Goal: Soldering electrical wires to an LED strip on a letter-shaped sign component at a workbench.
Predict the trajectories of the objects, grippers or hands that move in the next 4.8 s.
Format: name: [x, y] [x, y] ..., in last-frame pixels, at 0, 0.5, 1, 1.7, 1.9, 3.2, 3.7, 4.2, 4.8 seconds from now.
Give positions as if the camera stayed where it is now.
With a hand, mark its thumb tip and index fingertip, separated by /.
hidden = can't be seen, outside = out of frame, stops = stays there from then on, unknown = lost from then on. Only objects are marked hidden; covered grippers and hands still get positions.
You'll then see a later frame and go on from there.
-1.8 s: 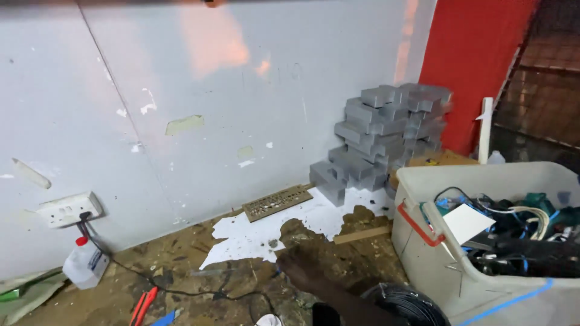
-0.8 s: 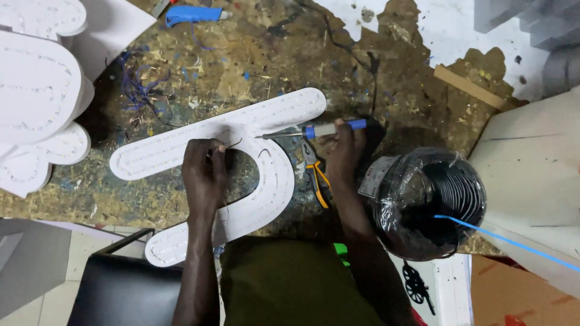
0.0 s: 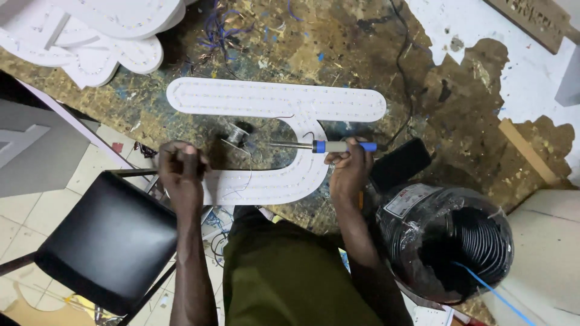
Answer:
blue and grey soldering iron: [323, 147] [319, 146] [360, 139] [335, 162] [330, 164] [320, 168] [321, 168] [324, 168] [373, 162]
short thin electrical wire: [238, 187] [233, 189] [245, 177] [264, 159] [267, 159] [267, 164] [268, 164] [268, 162] [297, 131]
left hand: [191, 144]/[189, 145] [220, 183]/[223, 181] [291, 145]/[294, 143] [258, 166]/[254, 170] [260, 165]/[258, 168] [259, 167]/[259, 171] [259, 166]/[260, 169] [259, 166]/[260, 170] [294, 135]/[299, 134]
right hand: [352, 139]/[352, 138] [350, 142]/[344, 143] [392, 151]/[384, 149] [370, 156]/[367, 156] [363, 158]/[360, 160] [355, 162]/[348, 166] [356, 161]/[350, 165] [360, 160]/[354, 162] [405, 172]/[399, 171]

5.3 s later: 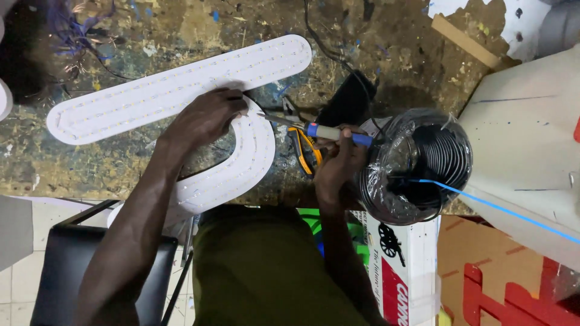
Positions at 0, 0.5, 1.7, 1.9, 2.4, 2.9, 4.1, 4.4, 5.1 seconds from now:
blue and grey soldering iron: [315, 130] [303, 130] [309, 132] [311, 129] [314, 128] [331, 115] [342, 21] [342, 17] [342, 17]
left hand: [238, 115]/[245, 117] [236, 112]/[247, 113] [236, 112]/[248, 115] [237, 112]/[249, 115] [239, 112]/[251, 116] [240, 114]/[251, 116] [237, 117]/[245, 111] [228, 117]/[232, 107] [237, 135]/[240, 130]
right hand: [347, 131]/[343, 132] [335, 129]/[329, 129] [344, 131]/[340, 132] [346, 130]/[341, 131] [348, 128]/[342, 128] [365, 117]/[361, 119] [307, 71]/[316, 34] [289, 109]/[288, 90] [247, 110]/[249, 110]

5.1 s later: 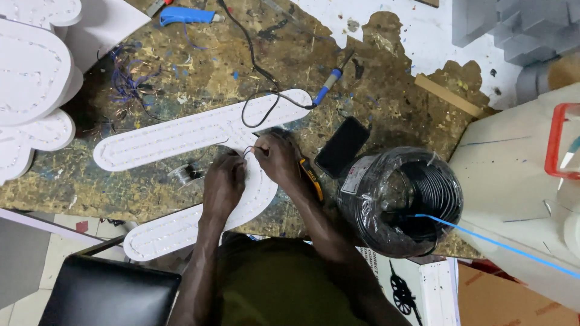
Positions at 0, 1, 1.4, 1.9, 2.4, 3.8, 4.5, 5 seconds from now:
blue and grey soldering iron: [335, 75] [335, 75] [335, 75] [332, 75] [336, 84] [298, 142] stops
left hand: [243, 166]/[246, 162] [237, 164]/[238, 161] [233, 152]/[236, 148] [237, 153]/[249, 149] [238, 155]/[247, 150] [244, 149]/[247, 151] stops
right hand: [254, 147]/[256, 147] [259, 145]/[257, 141] [265, 143]/[262, 138] [322, 113]/[317, 92] [332, 81]/[338, 77] [333, 127]/[326, 129] stops

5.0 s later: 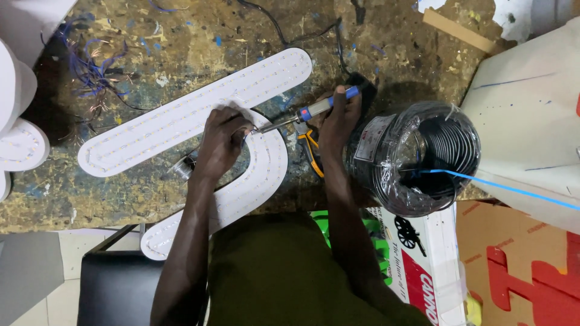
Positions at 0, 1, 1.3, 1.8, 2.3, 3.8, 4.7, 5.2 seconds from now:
blue and grey soldering iron: [306, 113] [343, 90] [372, 21] [332, 26] stops
left hand: [246, 129]/[251, 131] [248, 127]/[251, 130] [249, 130]/[254, 131] [250, 132]/[255, 131] [247, 131]/[255, 129] [247, 134]/[253, 130] [248, 128]/[252, 130] [224, 133]/[232, 127]
right hand: [344, 89]/[337, 92] [354, 76]/[360, 57] [334, 65]/[325, 44] [276, 117]/[283, 99] [254, 134]/[256, 134] [251, 136]/[258, 135] [265, 145]/[263, 147] [313, 92]/[301, 70]

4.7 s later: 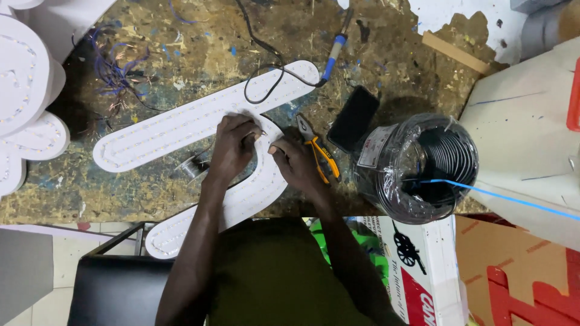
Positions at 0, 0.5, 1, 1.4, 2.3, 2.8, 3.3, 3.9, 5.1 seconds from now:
blue and grey soldering iron: [339, 43] [339, 43] [345, 50] [343, 77] [319, 122] [312, 124] stops
left hand: [256, 132]/[260, 134] [235, 134]/[242, 129] [234, 189]/[246, 178] [241, 180]/[237, 172] [253, 145]/[257, 136] [249, 143]/[251, 141] stops
right hand: [272, 147]/[270, 150] [318, 101]/[309, 80] [340, 61]/[335, 50] [380, 42]/[373, 45] [354, 109]/[342, 106] [345, 114]/[335, 110] stops

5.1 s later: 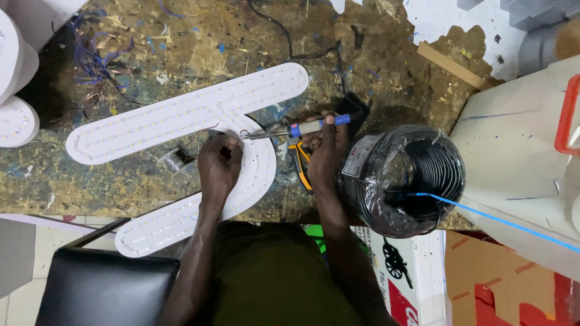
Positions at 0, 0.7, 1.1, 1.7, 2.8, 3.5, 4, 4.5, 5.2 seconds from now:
blue and grey soldering iron: [298, 129] [304, 131] [321, 126] [338, 117] [330, 124] [330, 127] [316, 145] [306, 160] [311, 148]
left hand: [236, 145]/[236, 145] [232, 144]/[233, 143] [212, 136]/[216, 126] [238, 138]/[248, 133] [237, 128]/[244, 129] [239, 132]/[247, 132] [240, 134]/[245, 131] [231, 136]/[242, 129] [236, 132]/[240, 133]
right hand: [331, 121]/[322, 117] [338, 119]/[329, 117] [353, 118]/[342, 117] [371, 109]/[357, 108] [363, 126]/[351, 121] [362, 125]/[351, 119] [353, 140]/[339, 135] [343, 153]/[333, 149] [347, 143]/[336, 139]

